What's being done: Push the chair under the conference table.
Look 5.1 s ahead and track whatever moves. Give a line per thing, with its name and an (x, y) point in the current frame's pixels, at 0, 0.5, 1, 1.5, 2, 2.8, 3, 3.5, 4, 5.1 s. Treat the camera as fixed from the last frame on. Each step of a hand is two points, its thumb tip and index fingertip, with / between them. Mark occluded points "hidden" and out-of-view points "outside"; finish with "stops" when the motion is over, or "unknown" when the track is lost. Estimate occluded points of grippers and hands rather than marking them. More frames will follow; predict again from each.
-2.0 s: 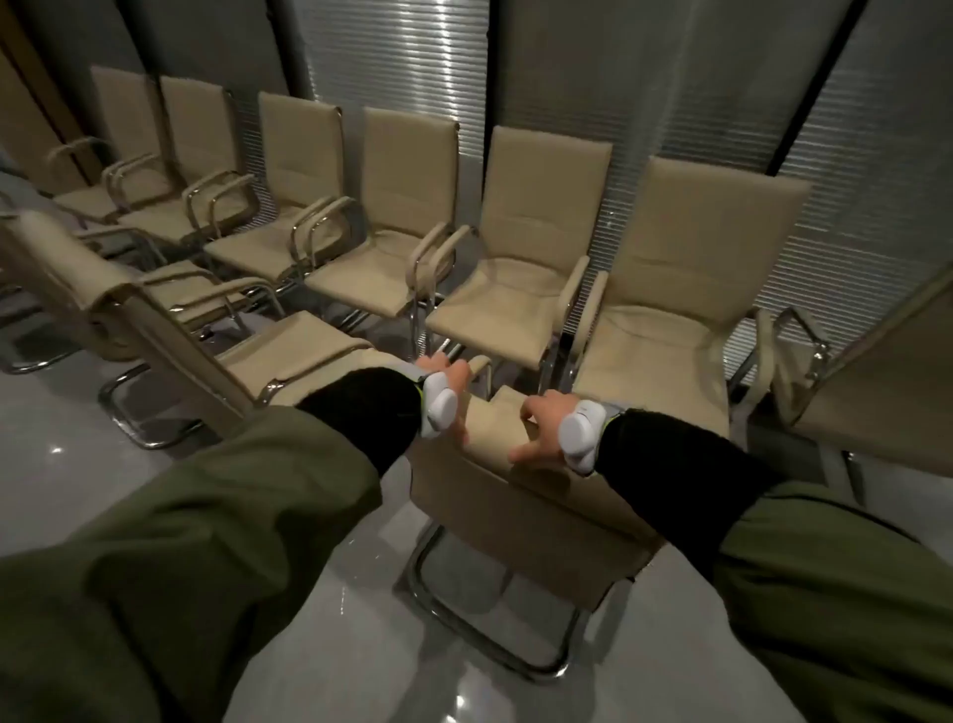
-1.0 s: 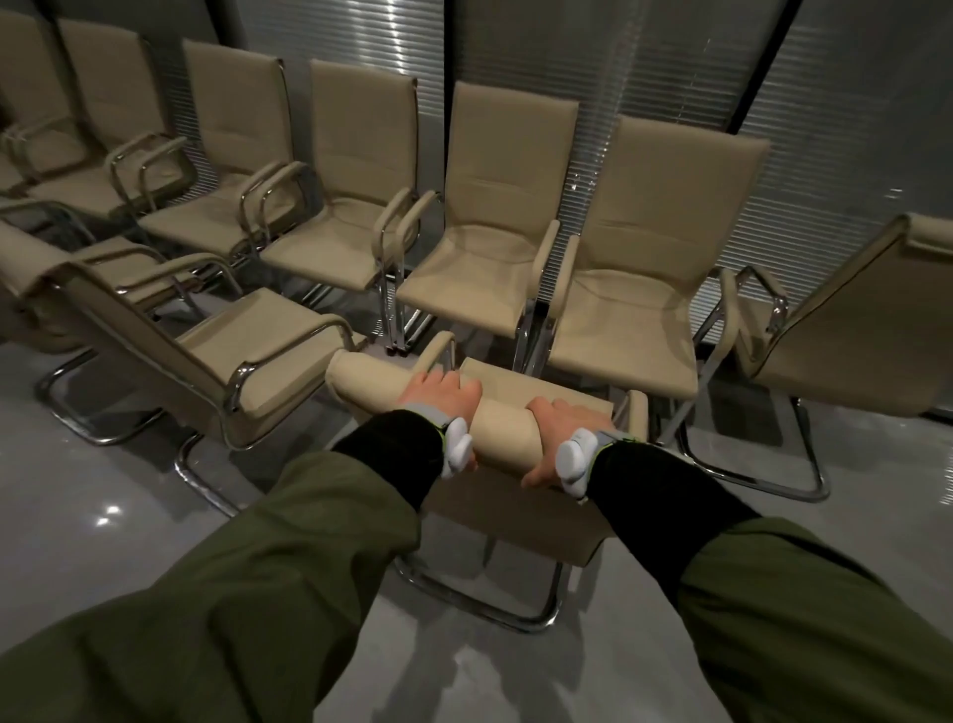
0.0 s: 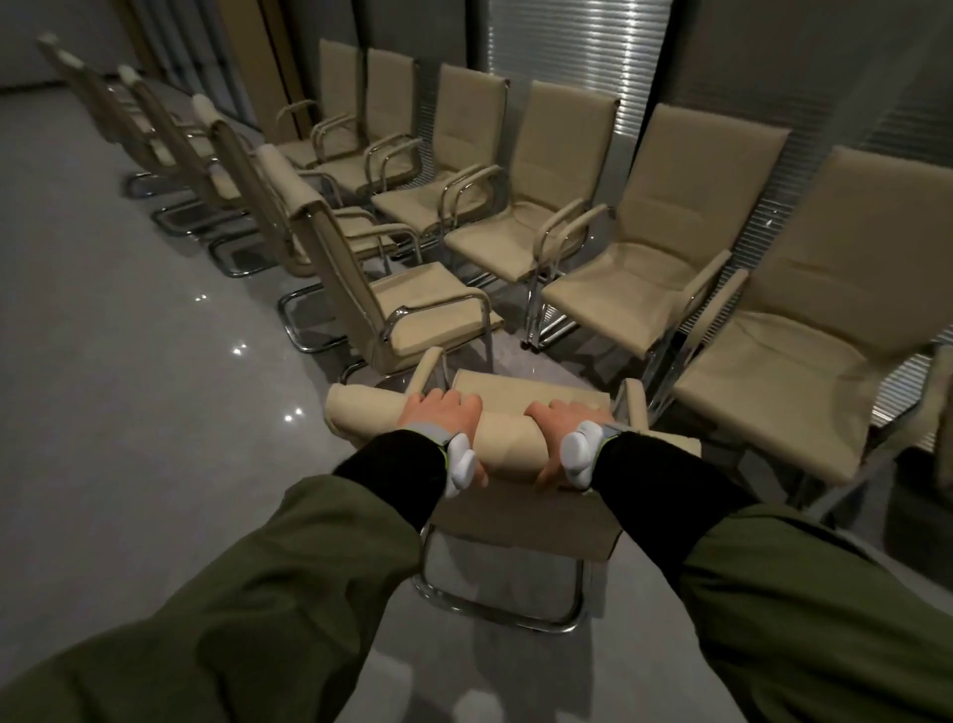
beige armchair with chrome base: (509, 484) (442, 558) (351, 654) (352, 688) (396, 714) outside outside outside (475, 718) (236, 708)
left hand: (486, 479)/(470, 420) (411, 548)/(397, 480) (326, 645)/(298, 567) (325, 688)/(267, 623) (357, 714)/(274, 675) outside outside outside outside outside
right hand: (543, 491)/(530, 425) (470, 558)/(465, 484) (396, 634)/(380, 545) (393, 647)/(354, 566) (416, 661)/(356, 594) outside outside (524, 696)/(436, 674) (474, 676)/(384, 674) (234, 658)/(134, 654)

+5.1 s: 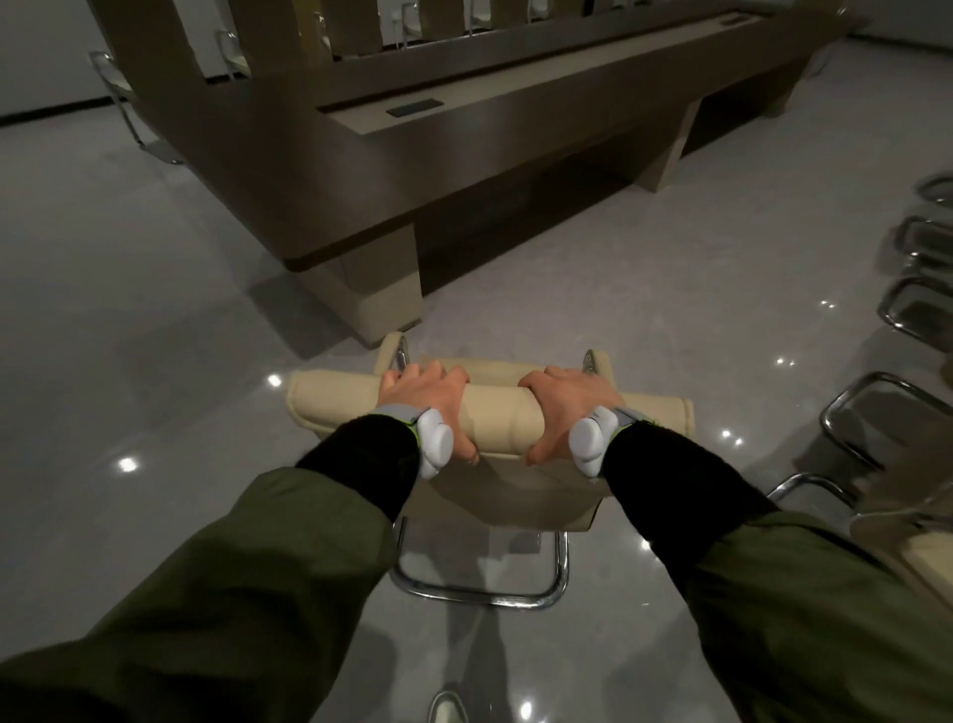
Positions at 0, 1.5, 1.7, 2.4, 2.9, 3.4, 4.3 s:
beige armchair with chrome base: (491, 474) (580, 284) (594, 269) (586, 224) (571, 186) (569, 162) (560, 132)
left hand: (478, 457)/(462, 392) (572, 282)/(554, 251) (588, 266)/(565, 236) (583, 219)/(559, 194) (568, 181)/(548, 160) (565, 156)/(544, 140) (553, 130)/(529, 117)
right hand: (521, 461)/(519, 395) (604, 276)/(597, 242) (616, 260)/(605, 227) (608, 224)/(598, 190) (588, 178)/(581, 158) (578, 157)/(569, 135) (566, 125)/(551, 112)

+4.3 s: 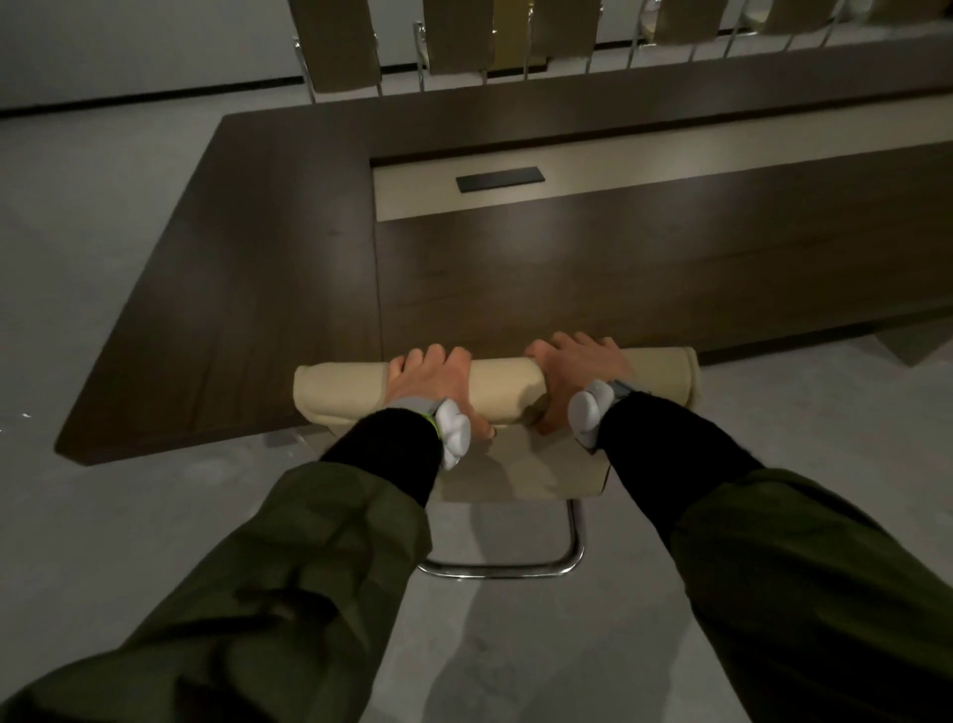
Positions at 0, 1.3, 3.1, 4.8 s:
beige armchair with chrome base: (503, 447) (565, 394) (709, 396) hidden
left hand: (495, 431)/(467, 371) (558, 380)/(530, 333) unknown
right hand: (537, 428)/(531, 370) (598, 372)/(587, 318) outside unknown

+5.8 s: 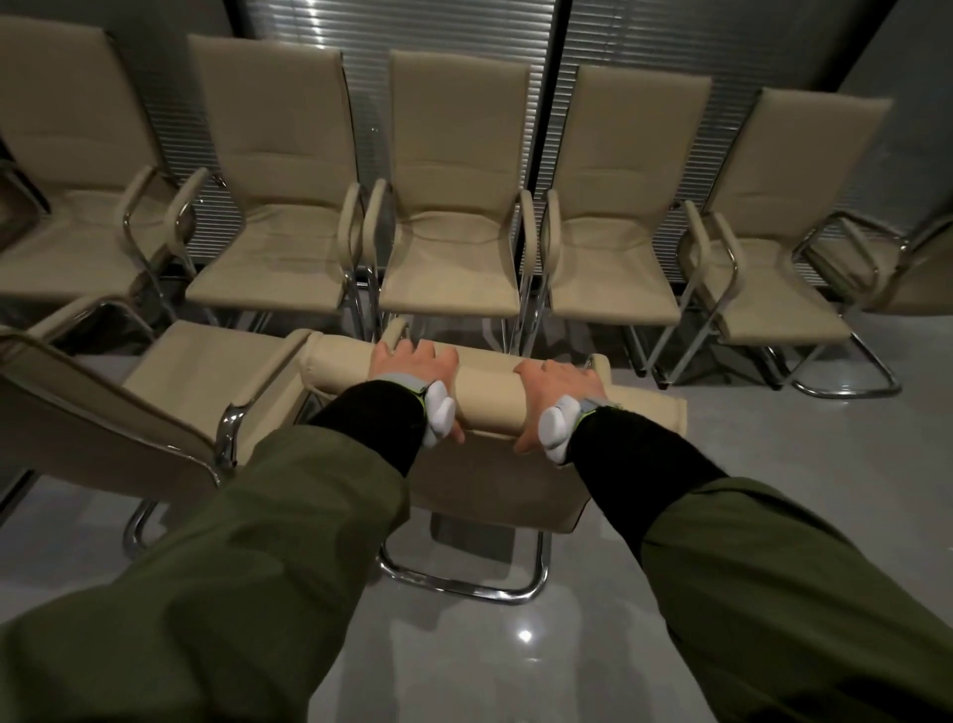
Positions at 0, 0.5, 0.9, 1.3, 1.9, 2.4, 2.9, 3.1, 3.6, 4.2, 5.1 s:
beige armchair with chrome base: (491, 455) (534, 501) (604, 562) (649, 660) outside outside outside outside outside outside outside
left hand: (460, 439)/(447, 368) (476, 470)/(454, 394) (518, 521)/(479, 438) (551, 592)/(496, 514) outside/(510, 681) outside outside outside outside outside outside
right hand: (516, 450)/(519, 375) (543, 477)/(543, 412) (585, 519)/(572, 445) (615, 569)/(582, 481) (648, 693)/(585, 582) (683, 716)/(608, 623) outside/(649, 693) outside outside outside outside

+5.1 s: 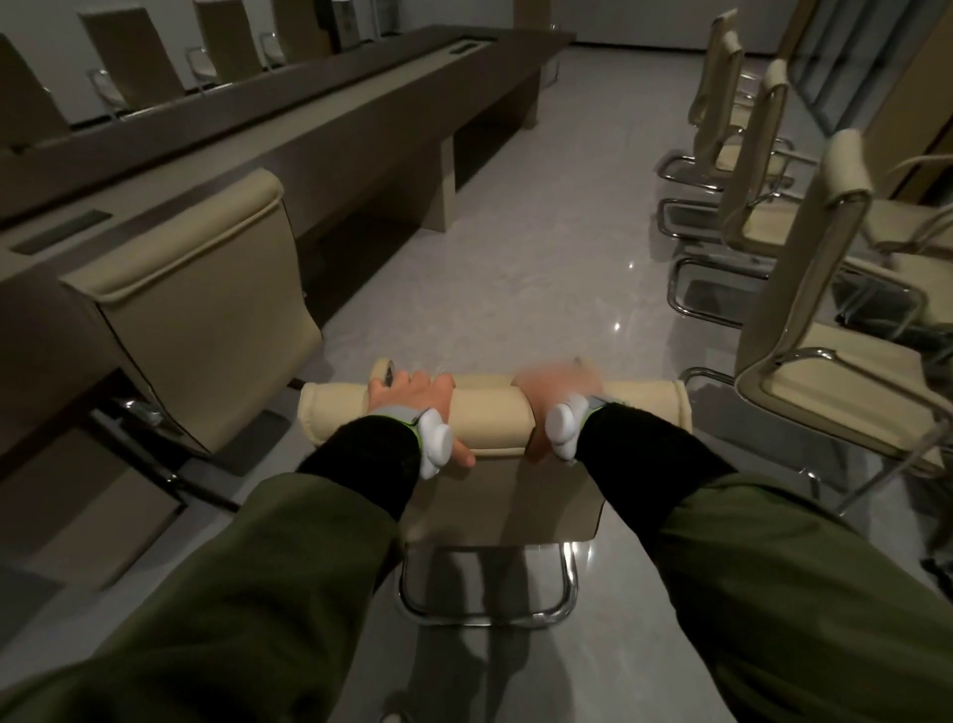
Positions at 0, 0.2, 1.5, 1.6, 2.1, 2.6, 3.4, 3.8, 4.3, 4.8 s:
beige armchair with chrome base: (499, 474) (495, 449) (527, 307) (536, 300) (558, 271) (521, 240) (492, 209) (493, 193) (479, 184) (454, 173)
left hand: (477, 462)/(447, 400) (476, 435)/(449, 380) (517, 292)/(488, 263) (526, 286)/(495, 260) (549, 261)/(513, 239) (514, 227)/(482, 209) (483, 195)/(456, 182) (484, 183)/(456, 173) (469, 177)/(439, 168) (448, 163)/(417, 157)
right hand: (542, 466)/(522, 397) (544, 437)/(521, 375) (546, 296)/(533, 259) (555, 289)/(539, 253) (573, 259)/(552, 231) (534, 230)/(518, 206) (501, 202)/(485, 181) (501, 185)/(481, 170) (486, 175)/(463, 163) (460, 162)/(436, 149)

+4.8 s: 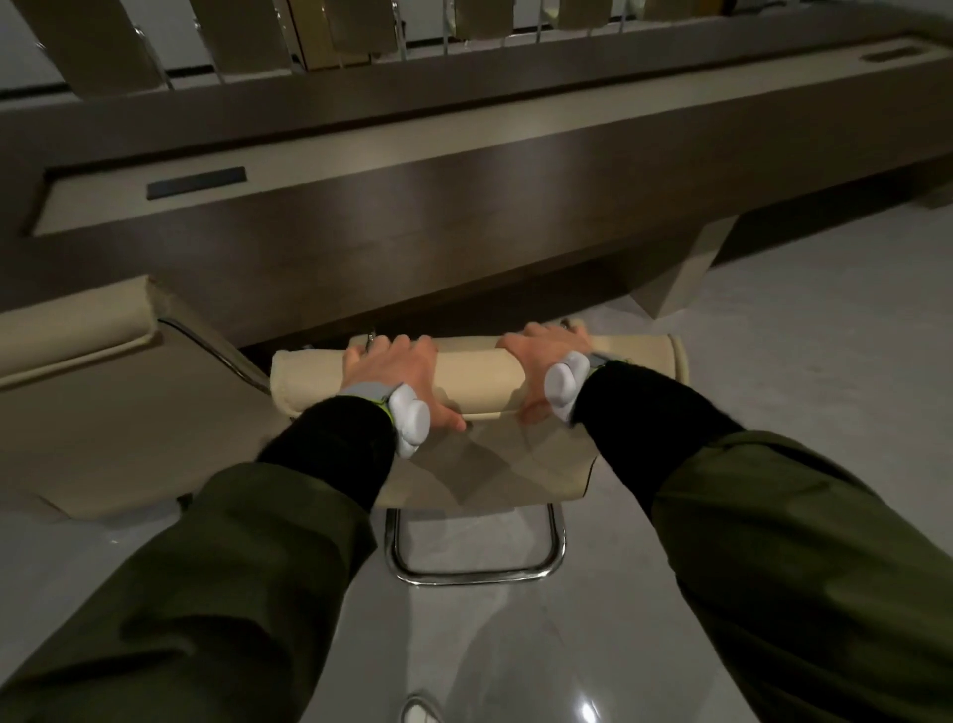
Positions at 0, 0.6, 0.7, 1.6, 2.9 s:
beige armchair with chrome base: (482, 438) (462, 348) (466, 341) (495, 319) (450, 278)
left hand: (469, 422)/(431, 365) (451, 331)/(419, 293) (454, 324)/(422, 287) (475, 312)/(431, 276) (435, 266)/(399, 232)
right hand: (516, 419)/(499, 355) (491, 330)/(477, 285) (497, 323)/(478, 280) (514, 302)/(482, 267) (479, 256)/(449, 221)

